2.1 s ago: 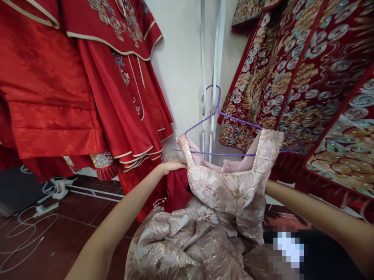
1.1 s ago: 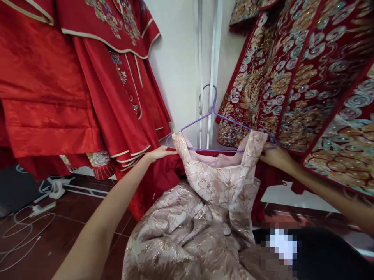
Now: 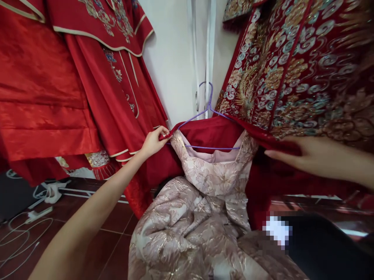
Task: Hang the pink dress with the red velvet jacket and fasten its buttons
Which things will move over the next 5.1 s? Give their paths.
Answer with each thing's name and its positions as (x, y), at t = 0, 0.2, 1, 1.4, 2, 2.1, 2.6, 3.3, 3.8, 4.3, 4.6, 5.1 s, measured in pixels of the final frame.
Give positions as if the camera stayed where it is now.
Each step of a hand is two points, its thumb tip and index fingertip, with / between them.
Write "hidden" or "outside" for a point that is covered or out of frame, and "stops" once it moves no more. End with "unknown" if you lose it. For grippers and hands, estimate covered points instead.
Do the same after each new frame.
red velvet jacket: (209, 134) (211, 134) (225, 163) (221, 163) (222, 164) (223, 165) (223, 164) (221, 162) (220, 162) (222, 158) (221, 160) (219, 160)
left hand: (171, 136)/(168, 134) (173, 135)/(168, 133) (202, 143)/(200, 137) (198, 144)/(196, 140) (201, 147)/(202, 145) (201, 149)/(204, 146) (206, 148)/(205, 148) (205, 148)/(204, 149) (204, 151)/(205, 147) (203, 154)/(203, 152) (202, 154)/(207, 151) (192, 162)/(184, 156)
right hand: (269, 147)/(274, 147) (249, 149)/(250, 150) (209, 150)/(218, 139) (205, 146)/(205, 141) (208, 147)/(207, 142) (210, 146)/(208, 141) (211, 148)/(209, 142) (206, 148)/(211, 138) (206, 157)/(214, 147) (211, 171)/(218, 166) (221, 172)/(227, 167) (198, 183)/(200, 173)

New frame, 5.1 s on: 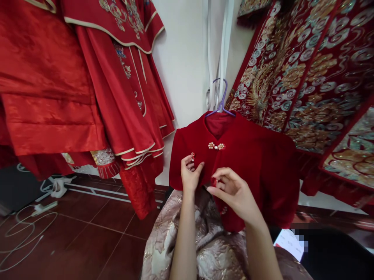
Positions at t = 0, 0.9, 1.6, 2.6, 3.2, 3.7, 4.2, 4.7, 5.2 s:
left hand: (201, 163)/(191, 157) (198, 161)/(195, 157) (197, 161)/(194, 157) (194, 163)/(193, 159) (191, 171)/(192, 166) (200, 192)/(196, 182) (200, 191)/(199, 181) (201, 190)/(199, 181) (200, 186)/(199, 183)
right hand: (209, 187)/(212, 176) (196, 159)/(194, 155) (200, 158)/(198, 154) (200, 159)/(198, 155) (215, 175)/(212, 172) (205, 189)/(207, 184) (201, 187)/(199, 183) (204, 182)/(202, 176) (203, 181)/(201, 177)

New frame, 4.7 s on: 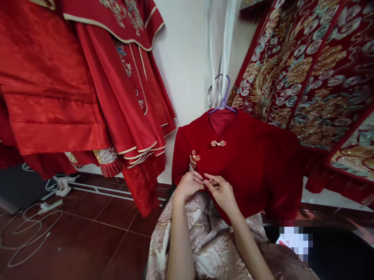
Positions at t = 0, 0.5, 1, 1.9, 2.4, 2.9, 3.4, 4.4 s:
left hand: (205, 189)/(202, 180) (203, 185)/(202, 181) (199, 183)/(200, 180) (201, 186)/(203, 183) (205, 186)/(205, 184) (205, 187)/(203, 185) (204, 187)/(203, 186) (208, 180)/(208, 179)
right hand: (207, 181)/(205, 174) (206, 180)/(204, 175) (209, 182)/(206, 178) (213, 186)/(211, 179) (211, 186)/(208, 181) (211, 187)/(208, 182) (209, 186)/(208, 184) (214, 191)/(214, 184)

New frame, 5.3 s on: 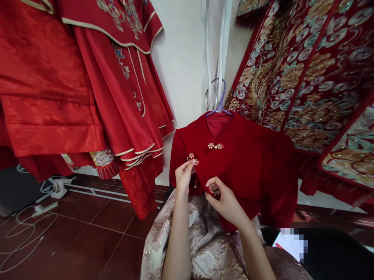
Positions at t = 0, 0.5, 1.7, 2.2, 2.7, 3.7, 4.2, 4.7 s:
red velvet jacket: (233, 165) (234, 167) (251, 172) (257, 175) (252, 177) (238, 128) (234, 139) (180, 194)
left hand: (195, 161)/(195, 160) (195, 162)/(194, 161) (220, 150)/(218, 148) (220, 145)/(218, 148) (216, 144)/(210, 146) (168, 125)/(172, 116) (171, 136)/(169, 136) unknown
right hand: (209, 194)/(208, 188) (206, 193)/(206, 189) (220, 200)/(229, 199) (208, 195)/(216, 194) (204, 212)/(205, 200) (288, 141)/(282, 126) (288, 124)/(286, 124) (266, 153)/(264, 158)

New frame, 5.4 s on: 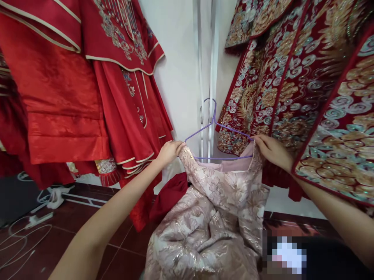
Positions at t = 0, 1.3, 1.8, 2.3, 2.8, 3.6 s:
pink brocade dress: (213, 216) (215, 234) (215, 233) (212, 232) (212, 225) (212, 221)
left hand: (186, 145)/(184, 148) (185, 171)/(182, 172) (197, 170)/(195, 172) (199, 171)/(197, 173) (191, 155)/(195, 157) (179, 144)/(181, 146)

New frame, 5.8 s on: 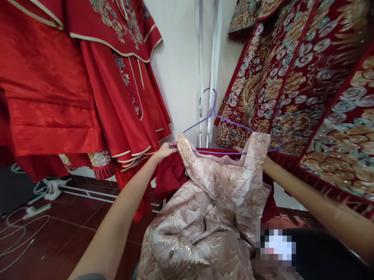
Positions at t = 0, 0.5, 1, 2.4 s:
red velvet jacket: (171, 173) (171, 174) (174, 169) (229, 171)
left hand: (181, 150)/(180, 148) (180, 151)/(179, 148) (179, 147)/(176, 145) (204, 152)/(204, 148)

